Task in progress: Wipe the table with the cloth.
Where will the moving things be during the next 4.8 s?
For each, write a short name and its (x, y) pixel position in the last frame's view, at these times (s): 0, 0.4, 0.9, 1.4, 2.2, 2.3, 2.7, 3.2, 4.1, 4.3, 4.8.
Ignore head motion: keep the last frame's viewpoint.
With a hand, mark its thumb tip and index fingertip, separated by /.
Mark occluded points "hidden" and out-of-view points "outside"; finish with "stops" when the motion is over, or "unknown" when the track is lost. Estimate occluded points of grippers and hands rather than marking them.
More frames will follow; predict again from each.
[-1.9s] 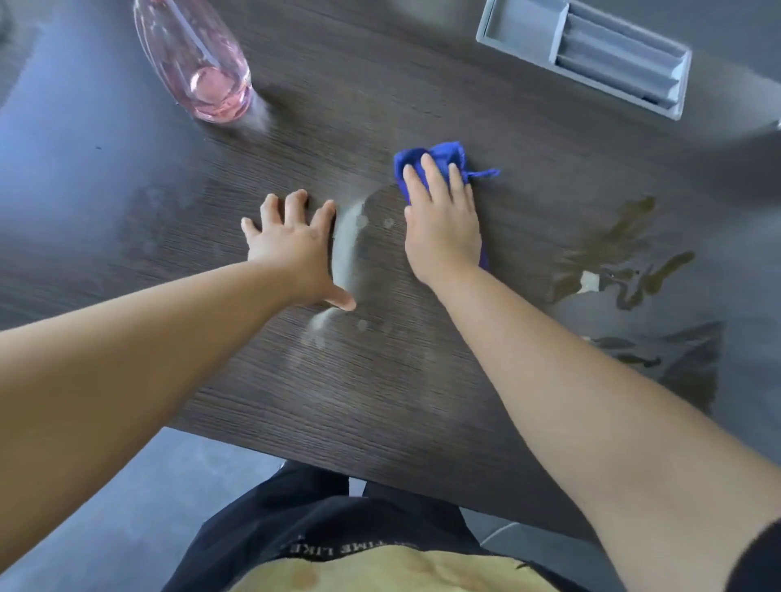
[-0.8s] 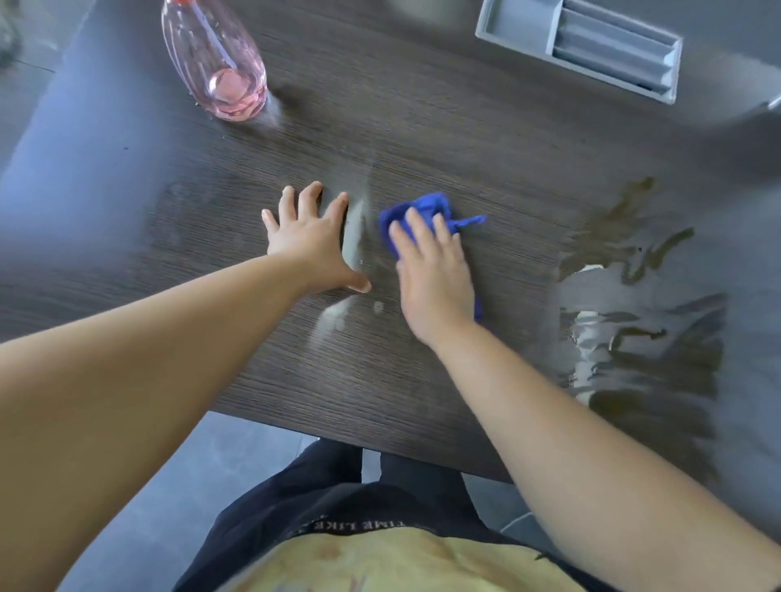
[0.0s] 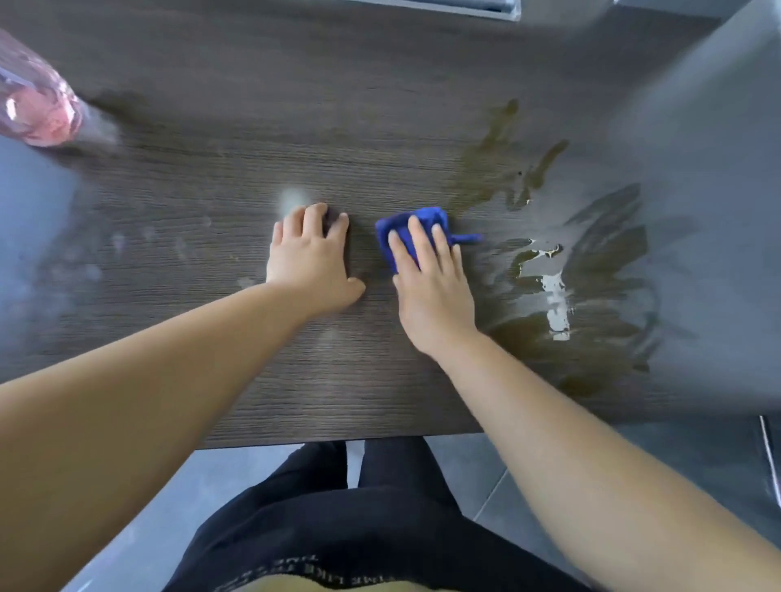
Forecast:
blue cleaning cloth: (415, 239) (426, 248) (448, 238) (472, 217) (479, 151) (491, 136) (469, 142) (465, 178) (472, 89) (443, 155) (479, 175)
left hand: (361, 278)/(343, 211) (374, 263)/(348, 218) (377, 262)/(367, 185) (379, 263)/(363, 198) (403, 257)/(388, 160) (404, 257)/(387, 161) (402, 255)/(387, 161) (404, 256)/(387, 162) (406, 253)/(387, 155) stops
right hand: (398, 278)/(396, 233) (393, 288)/(411, 242) (415, 270)/(432, 228) (437, 243)/(456, 205) (452, 179)/(463, 140) (460, 157)/(475, 121) (444, 170)/(451, 132) (435, 207)/(446, 163) (448, 116)/(453, 81) (420, 186)/(422, 144) (449, 203)/(463, 161)

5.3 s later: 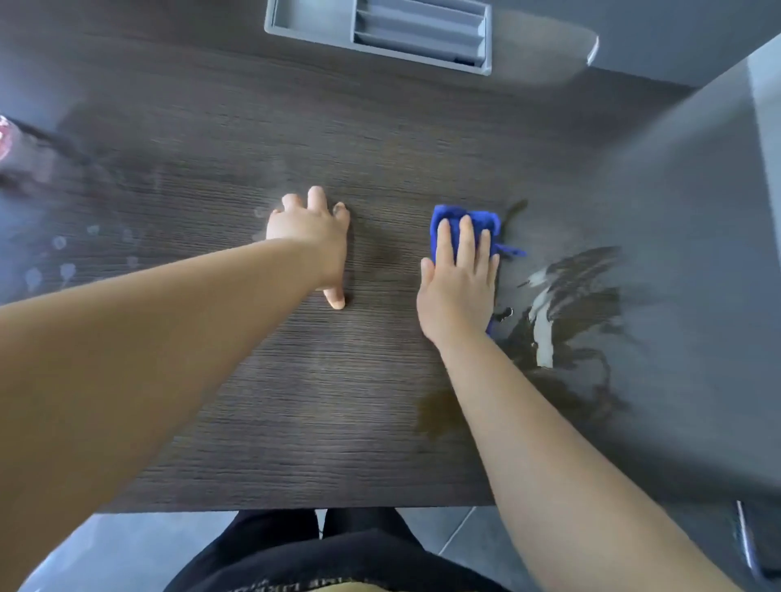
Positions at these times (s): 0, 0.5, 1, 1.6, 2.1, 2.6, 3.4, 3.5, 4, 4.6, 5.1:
blue cleaning cloth: (465, 237) (515, 205) (512, 194) (463, 208) (421, 209) (395, 275) (428, 425) (471, 393) (460, 380) (459, 344) (467, 359)
left hand: (343, 306)/(336, 210) (386, 359)/(386, 239) (386, 359)/(386, 238) (386, 356)/(386, 237) (346, 350)/(321, 261) (289, 450)/(287, 334) (351, 415)/(361, 348) (367, 434)/(370, 349) (370, 457)/(369, 349) stops
right hand: (428, 256)/(451, 218) (483, 222)/(503, 190) (483, 210)/(499, 178) (431, 231)/(443, 192) (385, 232)/(400, 191) (352, 292)/(372, 250) (411, 469)/(413, 423) (445, 413)/(452, 371) (436, 411)/(437, 369) (428, 362)/(440, 321) (441, 386)/(447, 342)

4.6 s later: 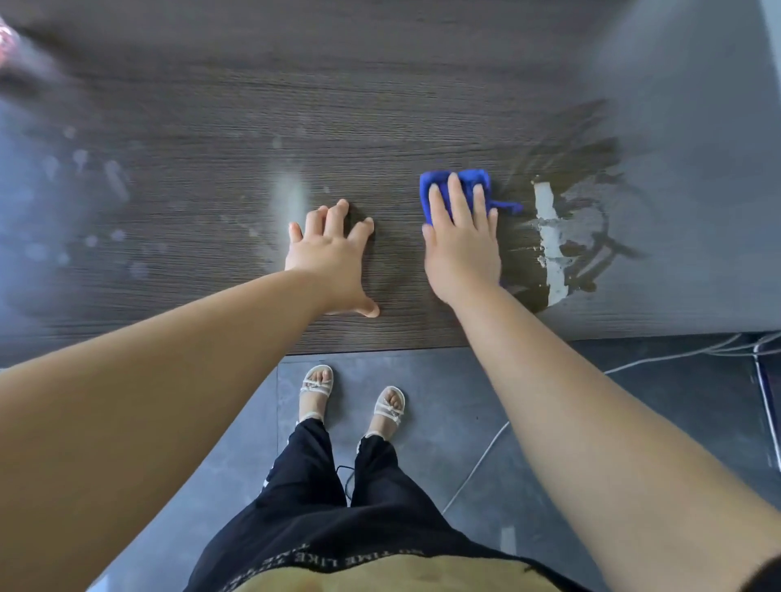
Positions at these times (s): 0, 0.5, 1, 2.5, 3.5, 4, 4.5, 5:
blue cleaning cloth: (455, 201) (464, 215) (468, 246) (542, 268) (570, 259) (606, 255) (622, 235) (601, 220)
left hand: (380, 310)/(369, 215) (380, 310)/(369, 213) (380, 311)/(369, 214) (429, 342)/(421, 227) (428, 341)/(421, 228) (469, 305)/(442, 187) (462, 308)/(437, 194) (462, 309)/(437, 196)
right hand: (427, 222)/(435, 183) (441, 243)/(444, 204) (451, 280)/(448, 241) (524, 297)/(517, 266) (549, 288)/(546, 257) (582, 277)/(581, 247) (593, 256)/(596, 224) (579, 246)/(578, 215)

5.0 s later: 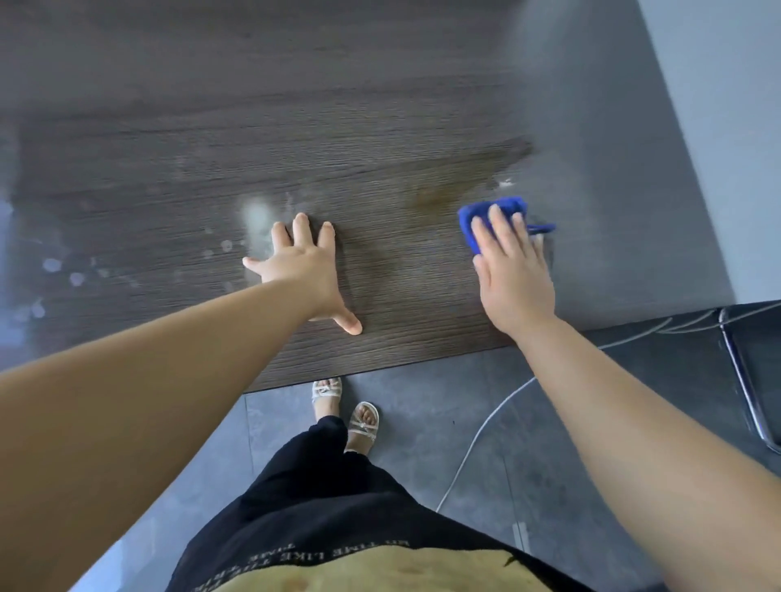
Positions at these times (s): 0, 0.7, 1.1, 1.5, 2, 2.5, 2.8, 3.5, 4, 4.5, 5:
blue cleaning cloth: (495, 227) (443, 205) (497, 196) (464, 185) (457, 182) (492, 189) (457, 209) (469, 142) (454, 132) (439, 135) (414, 142)
left hand: (361, 334)/(328, 223) (363, 280)/(329, 196) (365, 285)/(347, 176) (363, 287)/(346, 180) (363, 289)/(345, 183) (373, 279)/(345, 182) (394, 259)/(350, 148) (391, 259)/(346, 156) stops
right hand: (477, 255)/(476, 224) (406, 223)/(424, 193) (466, 211)/(483, 177) (456, 217)/(445, 191) (456, 215)/(439, 191) (487, 221)/(475, 194) (449, 254)/(437, 224) (465, 176)/(450, 152) (454, 168)/(439, 145) (450, 166)/(429, 146) (433, 172)/(407, 155)

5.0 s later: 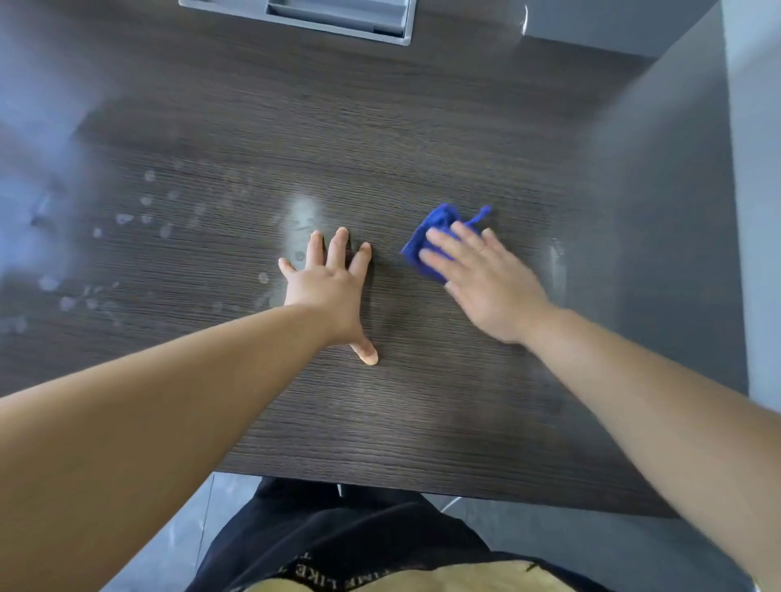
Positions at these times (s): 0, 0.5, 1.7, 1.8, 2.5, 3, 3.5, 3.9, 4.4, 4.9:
blue cleaning cloth: (439, 243) (432, 237) (383, 226) (406, 192) (250, 214) (222, 156) (204, 149) (221, 209) (114, 387) outside
left hand: (377, 363)/(363, 241) (378, 364)/(363, 241) (227, 325)/(182, 256) (202, 353)/(145, 268) (196, 359)/(127, 272) (195, 357)/(128, 270) (194, 355)/(123, 267) (60, 331)/(36, 292) outside outside
right hand: (449, 281)/(430, 251) (437, 277)/(421, 247) (385, 266)/(371, 235) (384, 220)/(388, 181) (232, 255)/(236, 218) (200, 195)/(202, 151) (178, 187)/(180, 142) (218, 245)/(211, 205) (124, 426)/(108, 400) outside

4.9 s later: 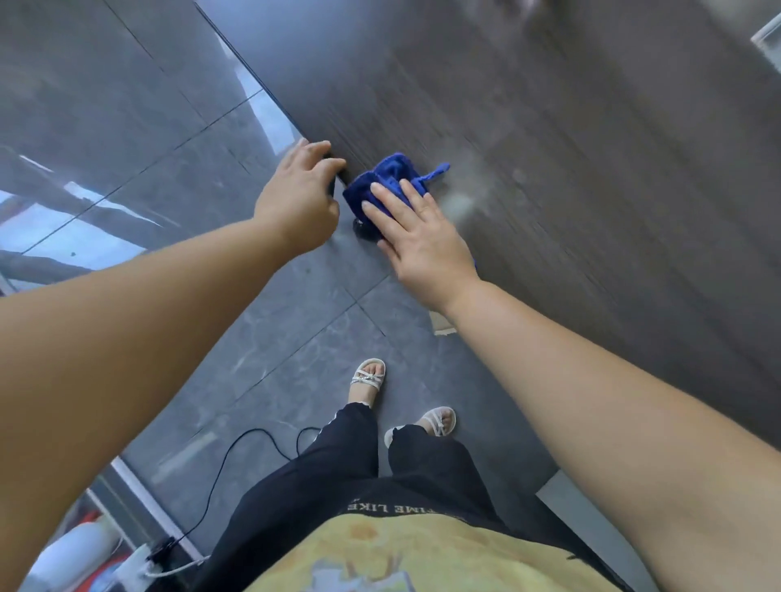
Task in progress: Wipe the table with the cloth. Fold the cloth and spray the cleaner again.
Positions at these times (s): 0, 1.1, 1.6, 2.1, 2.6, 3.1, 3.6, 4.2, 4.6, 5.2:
blue cleaning cloth: (387, 195) (547, 267) (603, 350) (603, 371) (604, 359) (626, 311) (529, 194) (521, 212) stops
left hand: (327, 189)/(338, 150) (454, 254)/(465, 219) (564, 296)/(581, 266) (590, 339)/(629, 317) (559, 340)/(593, 326) (603, 275)/(600, 268) (500, 152)/(508, 137) (464, 225)/(494, 180) (469, 170)/(490, 178) (485, 203)/(481, 201)
right hand: (379, 237)/(370, 209) (505, 293)/(517, 264) (616, 362)/(628, 340) (609, 399)/(618, 397) (598, 406)/(629, 377) (668, 350)/(679, 322) (596, 173)/(588, 164) (560, 222)/(554, 226) (556, 235)/(554, 202) (543, 214)/(548, 198)

